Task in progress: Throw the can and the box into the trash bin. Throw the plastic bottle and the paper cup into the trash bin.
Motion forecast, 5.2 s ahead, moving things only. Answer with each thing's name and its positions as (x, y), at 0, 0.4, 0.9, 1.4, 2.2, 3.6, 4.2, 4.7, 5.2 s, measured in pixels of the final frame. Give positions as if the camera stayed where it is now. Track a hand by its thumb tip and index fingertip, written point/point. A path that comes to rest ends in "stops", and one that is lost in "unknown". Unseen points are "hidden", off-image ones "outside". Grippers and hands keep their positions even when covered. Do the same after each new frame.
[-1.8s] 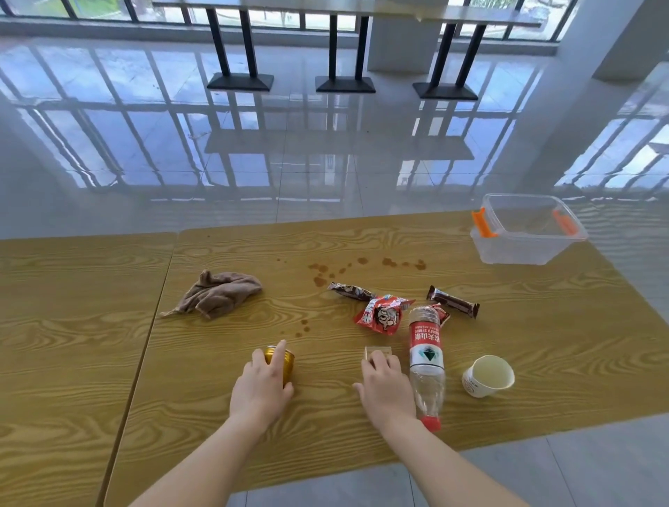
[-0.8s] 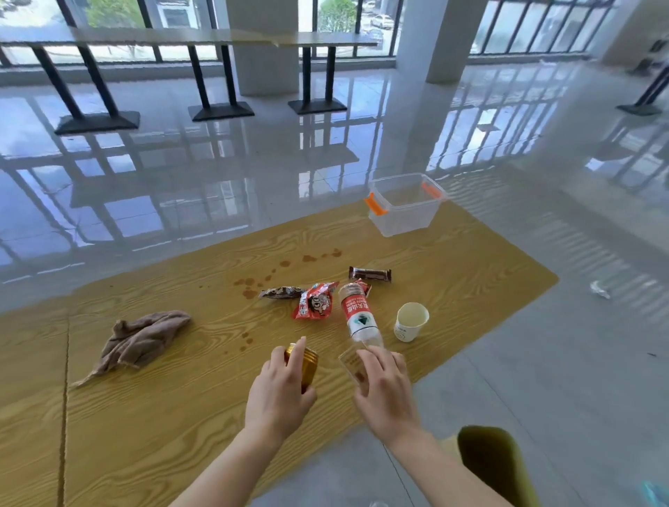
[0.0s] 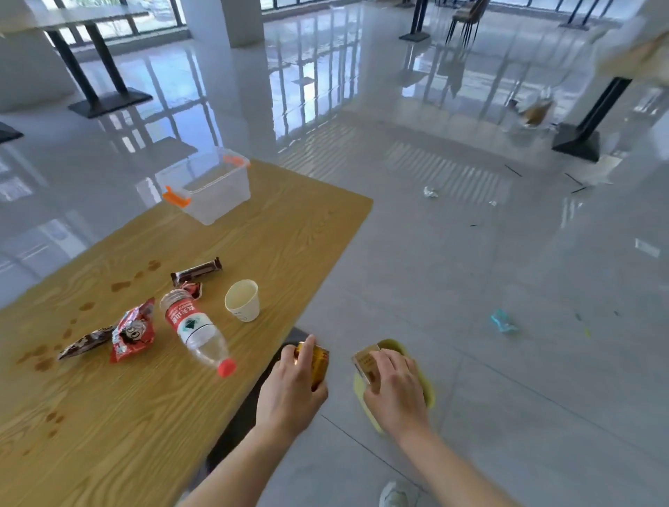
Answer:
gold can: (313, 363) (360, 359) (372, 379) (376, 379) (378, 377) (376, 386) stops
small clear box: (368, 364) (414, 357) (416, 392) (404, 402) (397, 403) (389, 412) stops
left hand: (330, 377)/(310, 330) (387, 355)/(367, 322) (391, 371)/(378, 347) (389, 371)/(381, 350) (387, 371)/(388, 355) (366, 307)/(356, 280) (231, 332)/(210, 307) (206, 324)/(178, 313) (213, 326)/(179, 308)
right hand: (368, 391)/(371, 358) (422, 366)/(424, 341) (418, 388)/(422, 376) (406, 392)/(411, 382) (401, 387)/(405, 378) (389, 312)/(388, 293) (276, 305)/(272, 281) (233, 307)/(226, 277) (236, 308)/(222, 289)

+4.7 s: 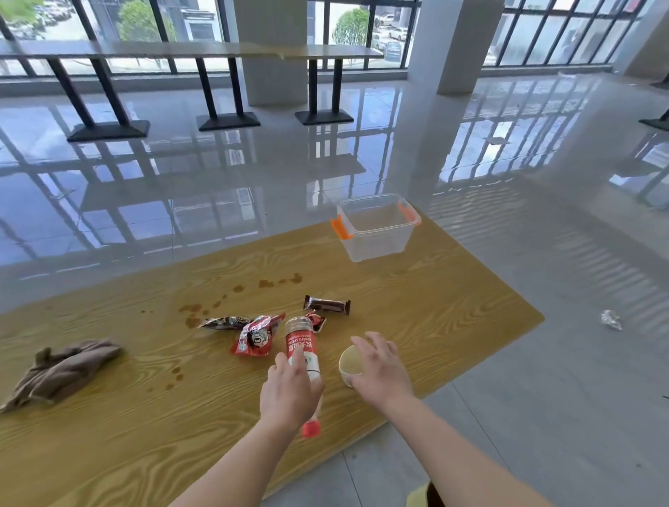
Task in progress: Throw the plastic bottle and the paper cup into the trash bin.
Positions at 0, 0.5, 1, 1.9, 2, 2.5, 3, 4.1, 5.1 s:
plastic bottle with red label: (304, 368) (304, 369) (318, 369) (494, 492) (495, 506) outside outside hidden outside
paper cup: (352, 365) (348, 364) (375, 373) outside outside outside outside outside outside
left hand: (316, 374)/(299, 347) (320, 375)/(300, 338) (334, 383)/(318, 339) outside/(504, 445) outside/(505, 462) outside/(466, 491) outside outside outside/(530, 490)
right hand: (347, 372)/(353, 336) (348, 369)/(343, 341) (372, 379)/(373, 347) outside/(545, 501) outside outside outside outside outside

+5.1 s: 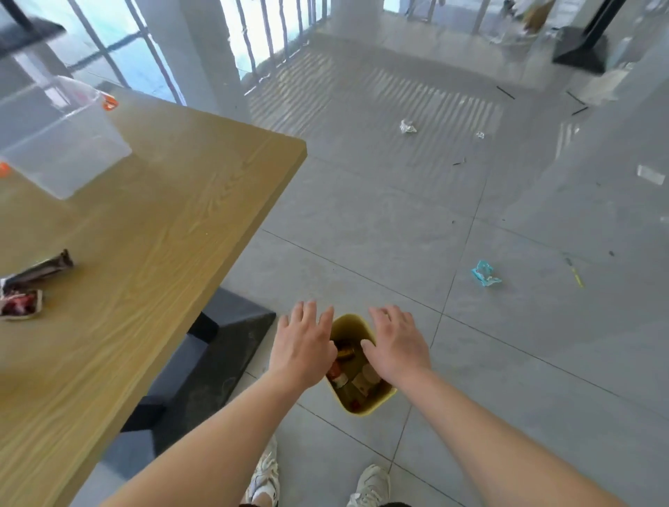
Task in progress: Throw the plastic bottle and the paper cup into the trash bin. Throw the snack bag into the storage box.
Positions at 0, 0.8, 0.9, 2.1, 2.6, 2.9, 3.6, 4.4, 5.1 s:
brown chocolate bar: (37, 272) (37, 272) (37, 272) (37, 272) (37, 272) (37, 272) (37, 272) (17, 278) outside
clear storage box with orange latches: (54, 136) (54, 136) (54, 136) (54, 136) (42, 131) (30, 140) (24, 134) stops
left hand: (335, 335)/(331, 301) (130, 337)/(98, 285) (89, 332)/(52, 281) outside outside outside outside outside outside
right hand: (362, 335)/(371, 309) (211, 299)/(211, 258) (174, 290)/(175, 245) (59, 125)/(62, 105) (82, 104)/(79, 85) (69, 113)/(69, 90) outside (30, 266)/(25, 270) outside

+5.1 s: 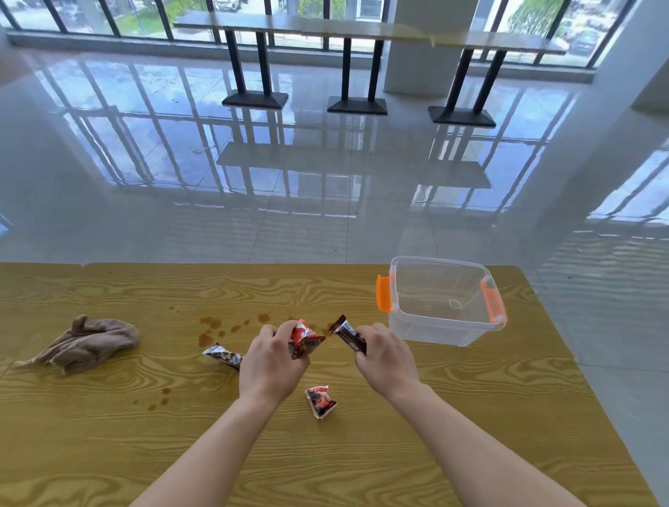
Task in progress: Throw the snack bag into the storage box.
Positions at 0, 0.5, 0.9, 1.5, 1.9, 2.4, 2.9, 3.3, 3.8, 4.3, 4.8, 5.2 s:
large red snack bag: (303, 339) (364, 286) (417, 277) (443, 289) (424, 308) stops
brown chocolate bar: (350, 336) (419, 283) (458, 283) (456, 283) (456, 319) stops
black and silver snack packet: (225, 356) (225, 356) (225, 356) (225, 356) (225, 356) (225, 356) (225, 356) (245, 365) (249, 366) (272, 351) (329, 292) (402, 269)
small red and black snack packet: (321, 401) (321, 401) (321, 401) (321, 401) (321, 401) (321, 401) (321, 401) (311, 393) (314, 396) (323, 378) (370, 319) (436, 293)
left hand: (306, 350)/(295, 319) (370, 294)/(362, 268) (420, 282)/(416, 261) (442, 287)/(435, 273) (442, 297)/(429, 274) (393, 287)/(386, 263) (264, 344)/(266, 315) (234, 364)/(241, 348) (234, 366)/(239, 363) (259, 352)/(256, 354) (319, 293)/(321, 287) (392, 273)/(389, 275)
right hand: (363, 346)/(358, 342) (430, 299)/(425, 296) (470, 299)/(463, 290) (471, 291)/(467, 292) (468, 291)/(459, 281) (431, 284)/(431, 274) (319, 345)/(319, 329) (299, 392)/(305, 371) (311, 386)/(313, 389) (321, 372)/(320, 369) (370, 314)/(369, 306) (440, 296)/(436, 287)

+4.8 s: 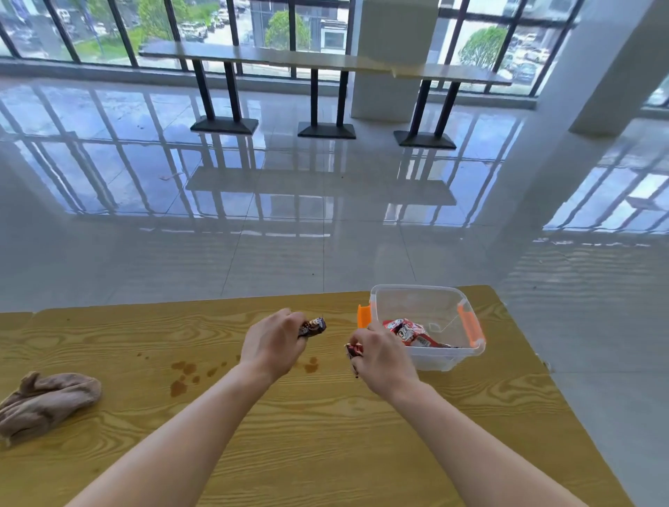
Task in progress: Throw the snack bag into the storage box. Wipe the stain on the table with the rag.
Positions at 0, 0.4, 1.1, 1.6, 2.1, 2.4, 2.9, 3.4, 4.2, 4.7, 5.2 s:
black and silver snack packet: (310, 328) (381, 301) (417, 308) (415, 311) (408, 313) stops
small red and black snack packet: (353, 352) (417, 321) (435, 316) (428, 331) (428, 331) (428, 331) (428, 331) (428, 331) hidden hidden hidden
brown rag: (46, 404) (46, 404) (46, 404) (46, 404) (46, 404) (46, 404) (46, 404) (46, 404) (46, 404) (63, 402) (129, 439)
left hand: (301, 331)/(303, 325) (374, 305)/(371, 308) (402, 309)/(406, 312) (414, 317)/(407, 315) (402, 312)/(404, 300) (392, 312)/(387, 291) (331, 344)/(316, 310) (186, 395)/(168, 356) outside outside outside
right hand: (354, 350)/(353, 341) (422, 326)/(416, 316) (448, 311)/(443, 308) (447, 309)/(434, 304) (435, 311)/(427, 303) (423, 310)/(419, 299) (362, 325)/(361, 307) (243, 372)/(248, 347) (68, 434)/(71, 406) (20, 427)/(21, 420) (79, 482)/(82, 452)

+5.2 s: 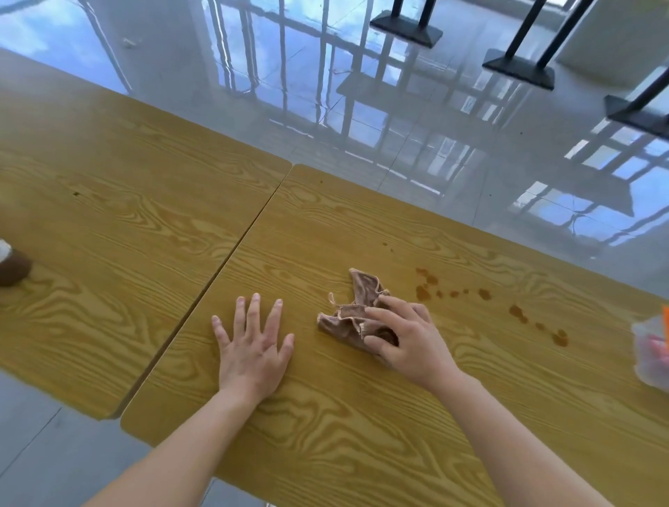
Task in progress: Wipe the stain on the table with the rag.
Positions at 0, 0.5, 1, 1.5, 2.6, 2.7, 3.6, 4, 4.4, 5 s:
brown rag: (362, 314) (378, 347) (379, 342) (463, 351) (561, 363) (563, 336) (500, 355) (499, 319) (512, 287) (472, 268)
left hand: (290, 334)/(276, 299) (307, 339)/(286, 303) (307, 340)/(289, 303) (400, 353)/(391, 314) (426, 351)/(409, 313) stops
right hand: (368, 338)/(365, 312) (378, 389)/(375, 352) (384, 379)/(379, 347) (461, 384)/(465, 354) (566, 392)/(572, 369) (565, 352)/(573, 334) (518, 390)/(517, 360) (508, 347)/(509, 324) (509, 301)/(514, 285) (475, 287)/(478, 269)

